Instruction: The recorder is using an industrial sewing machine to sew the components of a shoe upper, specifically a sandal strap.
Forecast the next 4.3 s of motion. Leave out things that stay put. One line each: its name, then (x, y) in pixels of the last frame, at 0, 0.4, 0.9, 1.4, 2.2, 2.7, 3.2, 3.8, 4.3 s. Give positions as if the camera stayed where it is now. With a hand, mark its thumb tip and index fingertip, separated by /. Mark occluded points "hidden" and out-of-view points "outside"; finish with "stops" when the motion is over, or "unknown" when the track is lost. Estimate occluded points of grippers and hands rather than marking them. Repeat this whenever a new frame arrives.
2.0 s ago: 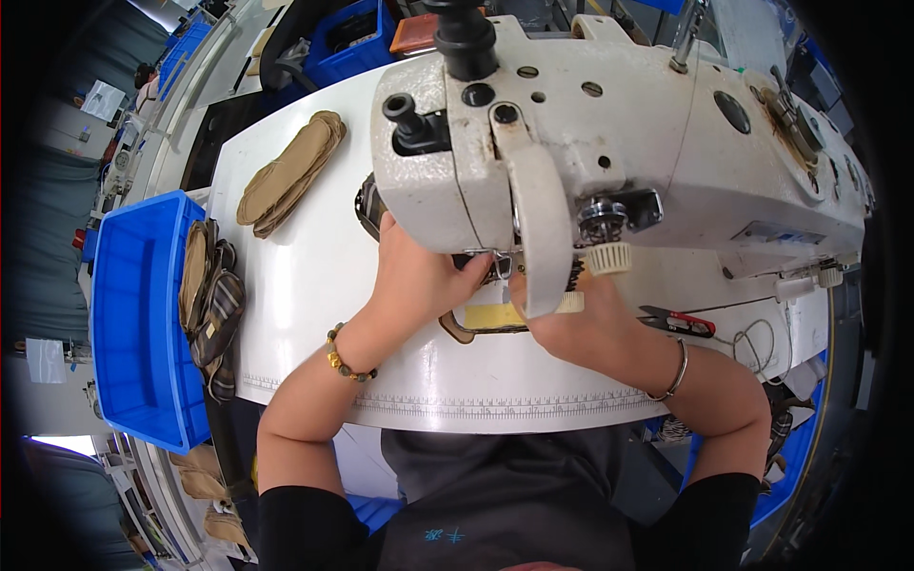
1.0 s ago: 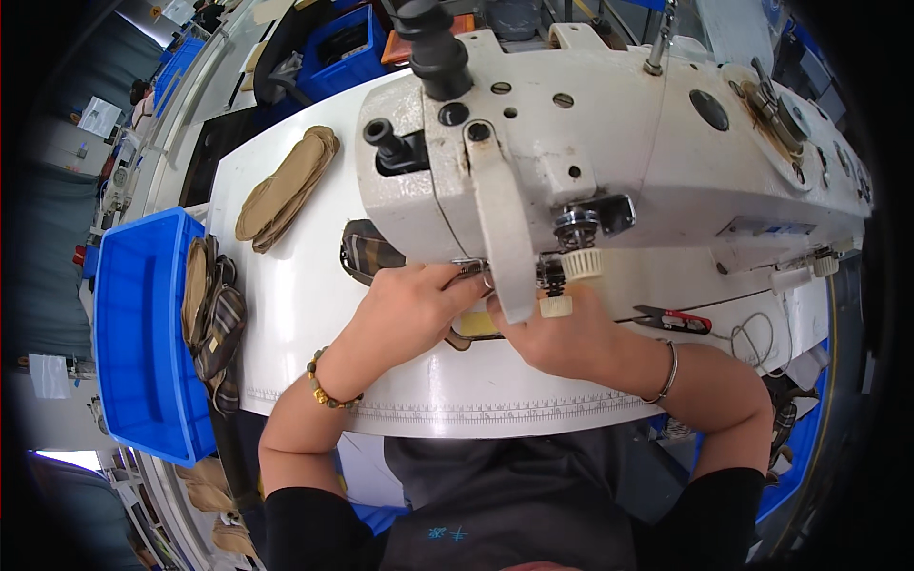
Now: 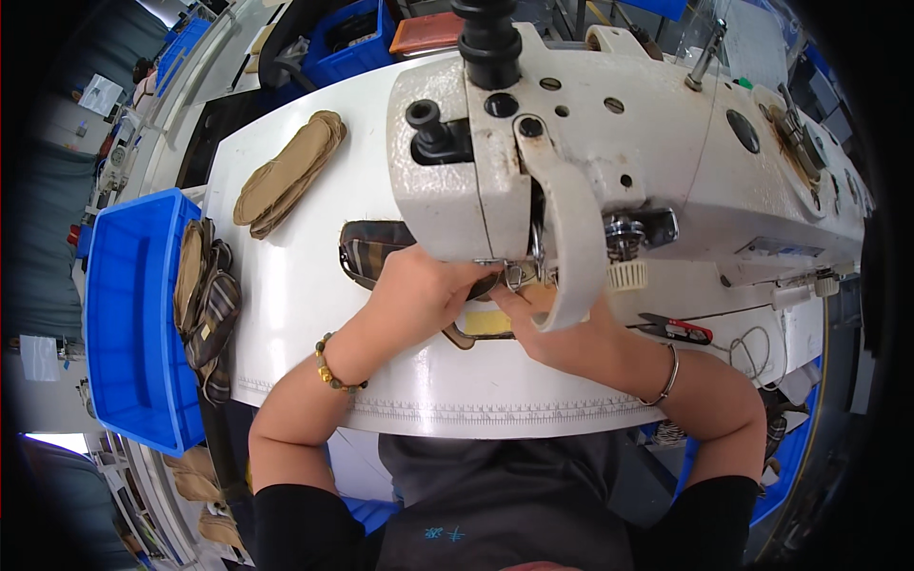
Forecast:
dark plaid slipper upper with tan sole: (400, 254) (402, 252) (401, 257) (400, 266) (399, 272) (404, 276) (407, 279) (429, 300) (442, 332)
left hand: (463, 286)/(489, 264) (469, 293)/(493, 272) (473, 291)/(491, 274) (470, 292)/(492, 280) (473, 297)/(500, 282) (466, 285)/(493, 272) (467, 288)/(492, 273) (481, 288)/(492, 270) (460, 290)/(486, 268)

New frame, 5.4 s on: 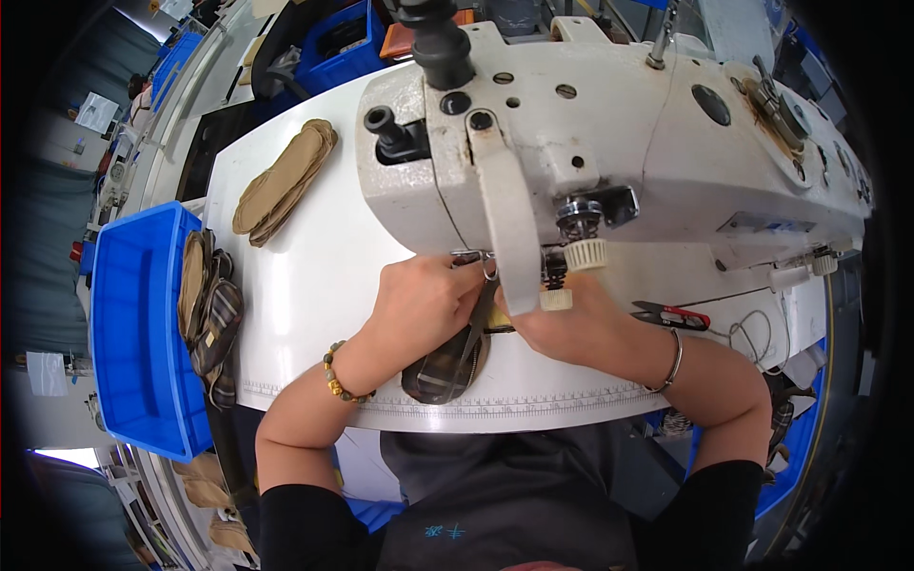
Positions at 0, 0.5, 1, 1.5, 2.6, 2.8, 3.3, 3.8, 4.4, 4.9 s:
dark plaid slipper upper with tan sole: (451, 337) (461, 329) (459, 323) (468, 322) (450, 337) (452, 345) (448, 352) (450, 357) (429, 321) (414, 281)
left hand: (473, 283)/(486, 267) (466, 276)/(447, 289) (488, 302)/(457, 321) (471, 286)/(481, 255) (465, 303)/(470, 274) (478, 320)/(484, 289) (485, 325)/(487, 311) (468, 322)/(473, 300) (462, 327)/(479, 309) (467, 285)/(485, 267)
right hand: (519, 314)/(506, 295) (527, 303)/(515, 282) (522, 296)/(513, 286) (542, 305)/(517, 285) (514, 334)/(503, 326) (510, 338)/(509, 332) (512, 309)/(527, 307) (507, 324)/(527, 324) (524, 324)/(501, 296) (521, 293)/(501, 267)

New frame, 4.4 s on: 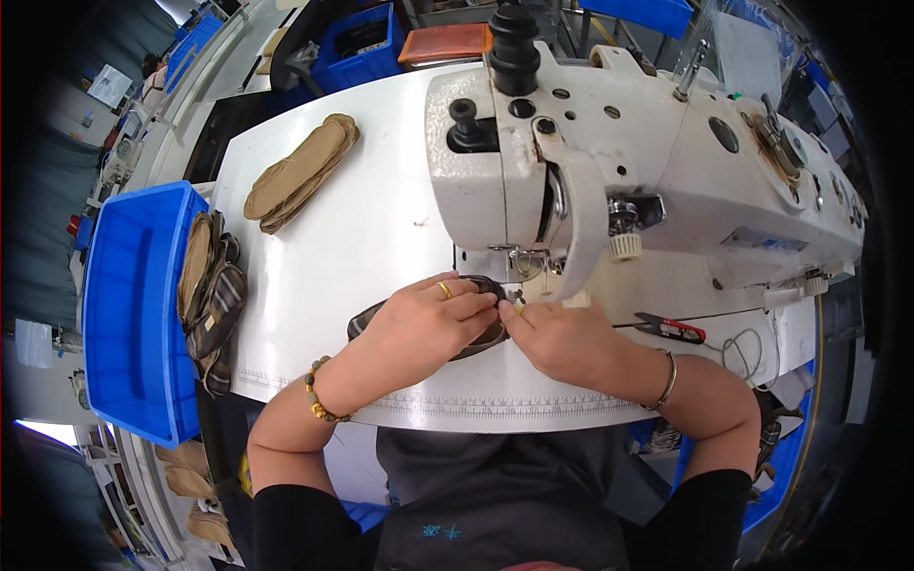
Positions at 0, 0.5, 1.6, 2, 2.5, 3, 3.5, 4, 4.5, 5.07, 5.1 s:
dark plaid slipper upper with tan sole: (436, 321) (422, 281) (426, 282) (421, 287) (420, 286) (421, 287) (418, 287) (421, 284) (423, 288) (421, 280) (421, 280)
red and black thread snips: (670, 328) (670, 328) (669, 328) (618, 314) (544, 295) (543, 293) (581, 300) (620, 307) stops
left hand: (469, 329)/(486, 312) (475, 288)/(493, 272) (485, 296)/(500, 287) (480, 294)/(497, 284) (477, 297)/(490, 286) (469, 284)/(481, 265) (472, 292)/(490, 271) (478, 300)/(496, 287) (481, 299)/(501, 286) (480, 288)/(490, 279) (478, 290)/(489, 280)
right hand: (527, 330)/(507, 301) (524, 301)/(507, 274) (668, 341)/(662, 324) (557, 297)/(565, 290) (548, 301)/(553, 303) (544, 301)/(551, 302) (564, 301)/(572, 302) (525, 325)/(518, 309) (524, 324)/(519, 311) (520, 313)/(505, 288) (519, 311)/(504, 288)

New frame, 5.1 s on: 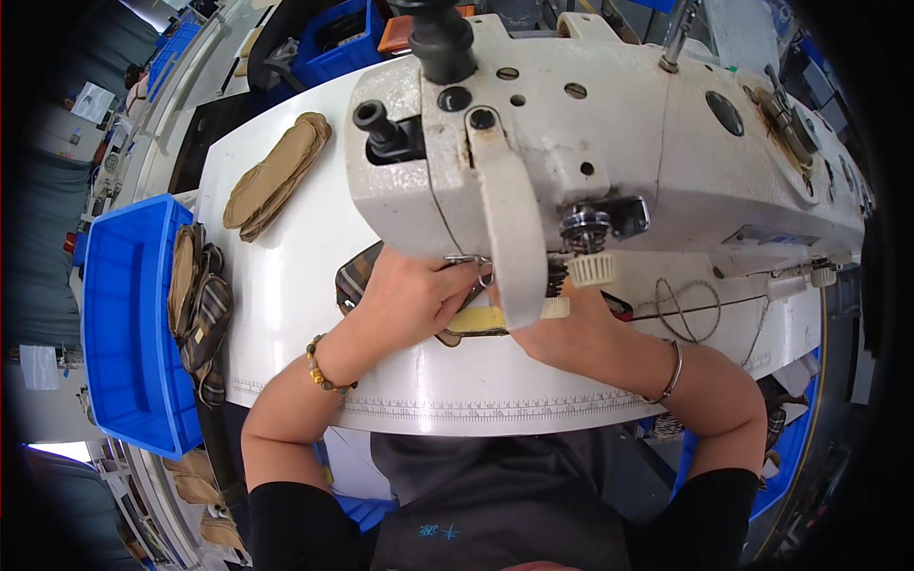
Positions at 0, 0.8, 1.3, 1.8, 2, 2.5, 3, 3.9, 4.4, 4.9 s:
dark plaid slipper upper with tan sole: (404, 280) (404, 277) (431, 301) (433, 332) (434, 334) (447, 334) (452, 341) (468, 317) stops
left hand: (463, 287)/(475, 277) (466, 287)/(481, 269) (461, 292)/(475, 270) (456, 289)/(477, 270) (460, 290)/(480, 268) (463, 290)/(478, 266) (466, 292)/(483, 271) (400, 518)/(405, 482) outside outside
right hand: (510, 307)/(493, 283) (515, 305)/(499, 282) (512, 305)/(499, 280) (517, 321)/(532, 315) (518, 320)/(532, 315) (520, 314)/(533, 307) (509, 310)/(496, 291) (523, 307)/(510, 286) (518, 306)/(509, 280) (517, 302)/(506, 276)

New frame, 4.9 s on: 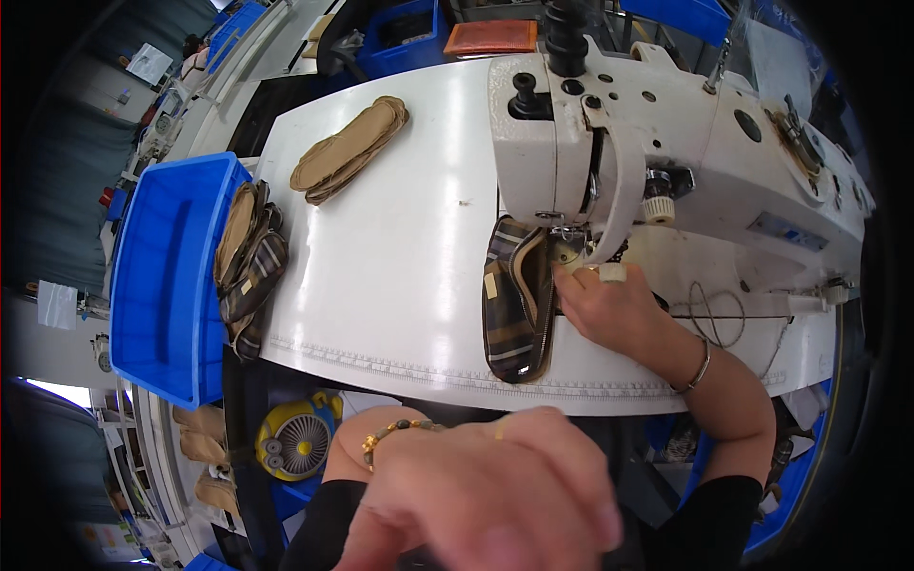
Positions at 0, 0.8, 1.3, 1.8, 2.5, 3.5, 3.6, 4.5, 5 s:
left hand: (297, 547)/(534, 554) (389, 565)/(726, 513) (423, 562)/outside (297, 510)/(481, 559) (547, 328)/(538, 286) (521, 313)/(519, 299) (518, 306)/(531, 286) (510, 334)/(533, 313) (521, 340)/(538, 320)
right hand: (564, 295)/(557, 268) (569, 298)/(560, 272) (572, 296)/(564, 272) (568, 300)/(561, 273) (556, 334)/(560, 329) (546, 348)/(546, 341) (546, 347)/(543, 342) (549, 366)/(552, 354) (553, 370)/(560, 359)

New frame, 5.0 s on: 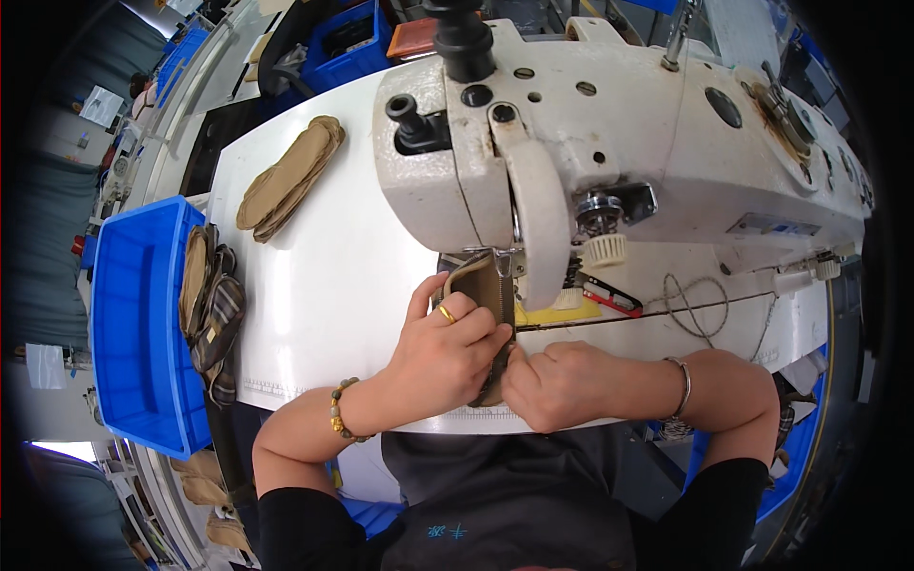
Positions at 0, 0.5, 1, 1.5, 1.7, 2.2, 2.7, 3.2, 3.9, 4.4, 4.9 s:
dark plaid slipper upper with tan sole: (477, 323) (476, 293) (472, 289) (472, 279) (472, 263) (451, 262) hidden hidden hidden (472, 263) (407, 240)
left hand: (486, 357)/(501, 334) (483, 323)/(507, 298) (483, 328)/(501, 313) (486, 318)/(504, 303) (485, 293)/(501, 280) (474, 311)/(478, 298) (481, 308)/(502, 286) (482, 299)/(494, 288) (468, 288)/(486, 274) (470, 299)/(488, 277) (478, 293)/(489, 271)
right hand: (524, 383)/(530, 371) (523, 355)/(529, 341) (524, 358)/(524, 345) (522, 356)/(523, 340) (522, 338)/(520, 319) (518, 334)/(521, 324) (521, 341)/(523, 335) (519, 327)/(505, 307) (529, 318)/(508, 299) (528, 318)/(506, 298) (526, 304)/(513, 287)

